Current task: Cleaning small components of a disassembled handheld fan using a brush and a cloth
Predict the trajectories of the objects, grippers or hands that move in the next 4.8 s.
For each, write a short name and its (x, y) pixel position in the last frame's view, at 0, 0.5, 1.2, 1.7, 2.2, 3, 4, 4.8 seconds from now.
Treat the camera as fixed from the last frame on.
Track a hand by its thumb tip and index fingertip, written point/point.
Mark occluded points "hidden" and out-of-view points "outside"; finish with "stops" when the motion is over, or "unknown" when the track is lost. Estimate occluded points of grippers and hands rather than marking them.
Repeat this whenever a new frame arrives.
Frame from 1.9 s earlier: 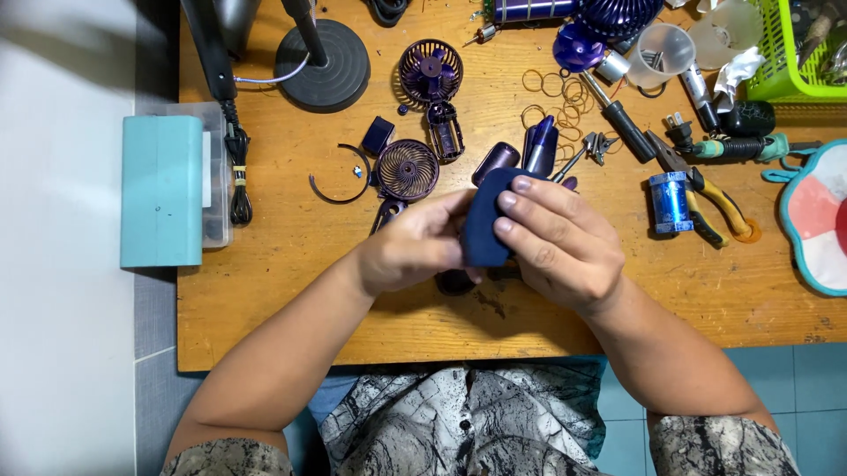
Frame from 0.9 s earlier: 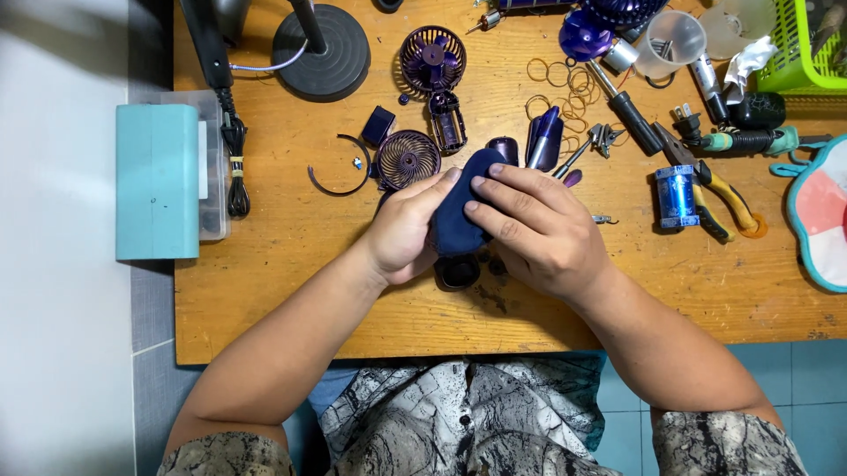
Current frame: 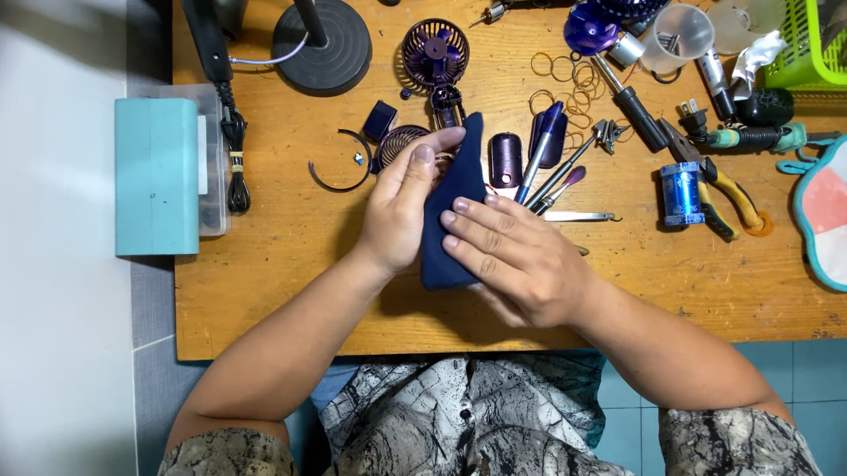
navy blue cloth: (451, 205) (454, 224) (455, 225) (449, 228) (445, 232) (436, 236) (495, 207) (485, 214)
red-purple oval fan frame: hidden hidden hidden hidden (446, 183) (447, 181) (467, 169) (461, 162)
left hand: (429, 149)/(459, 130) (459, 162)/(489, 158) (464, 169)/(500, 176) (458, 165)/(492, 165) (431, 153)/(466, 137) (431, 150)/(468, 138) (484, 205)/(476, 133) (476, 197)/(460, 127)
right hand: (473, 282)/(442, 237) (481, 269)/(455, 221) (482, 275)/(454, 231) (477, 277)/(450, 230) (469, 288)/(437, 240) (468, 295)/(434, 246) (500, 230)/(489, 204) (507, 239)/(487, 209)

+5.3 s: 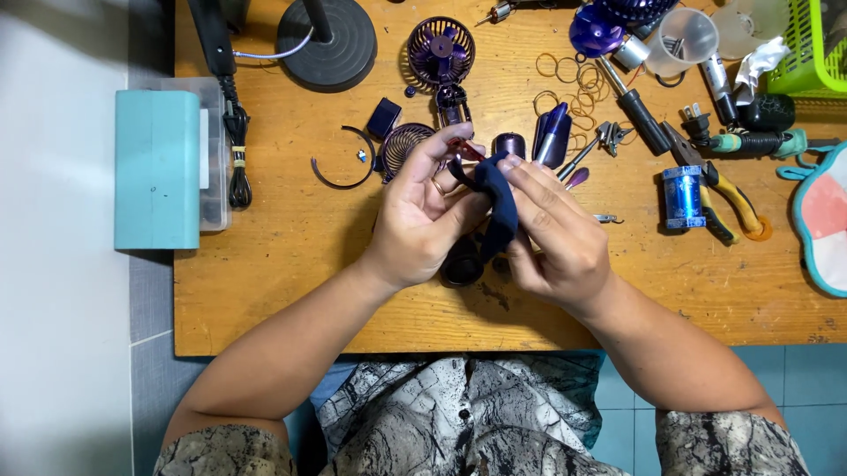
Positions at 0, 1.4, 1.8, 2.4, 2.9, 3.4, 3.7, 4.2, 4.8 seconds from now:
navy blue cloth: (498, 205) (503, 191) (494, 205) (492, 209) (487, 211) (495, 239) (497, 231) (495, 211) (500, 205)
red-purple oval fan frame: (466, 167) (466, 198) (469, 192) (467, 196) (465, 180) (471, 178) (474, 175) hidden hidden
left hand: (487, 203)/(466, 131) (492, 216)/(493, 145) (494, 241)/(486, 142) (499, 239)/(478, 139) (487, 224)/(474, 135) (501, 203)/(474, 131) (496, 194)/(479, 139) (499, 219)/(493, 157) (491, 219)/(481, 154)
right hand: (507, 222)/(495, 190) (490, 233)/(492, 210) (495, 253)/(492, 209) (490, 264)/(488, 204) (487, 267)/(491, 201) (500, 278)/(490, 210) (502, 266)/(487, 214) (488, 264)/(500, 191) (473, 258)/(486, 201)

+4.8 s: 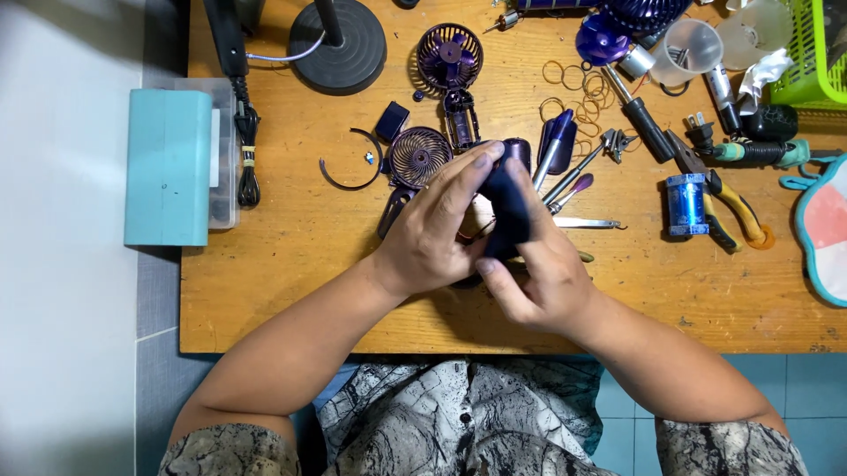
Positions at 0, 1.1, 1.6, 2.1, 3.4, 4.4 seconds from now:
navy blue cloth: (507, 208) (517, 205) (534, 219) (531, 234) (519, 235) (501, 197)
red-purple oval fan frame: hidden (484, 180) (490, 184) (490, 188) (480, 165) (478, 207)
left hand: (497, 221)/(490, 156) (497, 212)/(476, 135) (502, 228)/(482, 140) (504, 235)/(478, 124) (497, 217)/(463, 109) (496, 223)/(471, 141)
right hand: (479, 260)/(493, 203) (503, 241)/(504, 233) (539, 249)/(521, 238) (534, 258)/(525, 263) (545, 247)/(519, 224) (525, 235)/(511, 203)

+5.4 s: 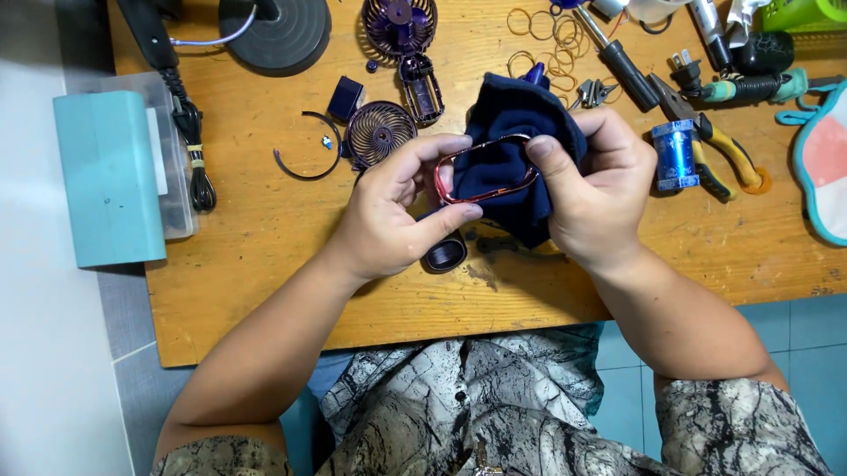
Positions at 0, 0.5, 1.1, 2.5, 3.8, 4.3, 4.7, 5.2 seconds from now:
navy blue cloth: (519, 152) (512, 166) (514, 160) (486, 167) (483, 171) (484, 156) (504, 146) (506, 153)
red-purple oval fan frame: (486, 171) (468, 185) (464, 198) hidden (443, 187) (473, 197) (494, 203) (494, 212)
left hand: (479, 212)/(465, 145) (472, 212)/(473, 150) (474, 238)/(479, 179) (495, 230)/(489, 184) (476, 217)/(450, 154) (490, 214)/(467, 167) (511, 262)/(481, 156) (508, 252)/(479, 155)
right hand: (542, 131)/(556, 137) (516, 154)/(527, 148) (550, 151)/(550, 145) (514, 181)/(499, 186) (508, 186)/(496, 184) (499, 195)/(499, 193) (500, 170)/(508, 182) (505, 175)/(496, 172)

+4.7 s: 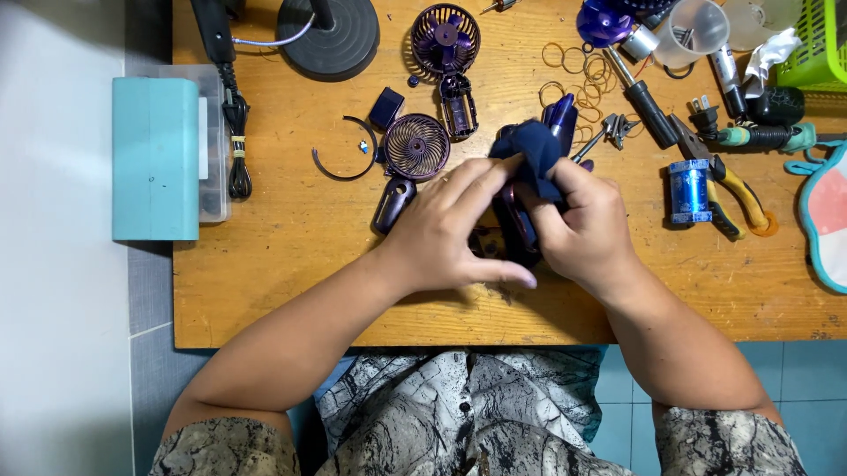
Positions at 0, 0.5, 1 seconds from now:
left hand: (534, 273)/(514, 171) (529, 264)/(512, 171) (515, 273)/(517, 169)

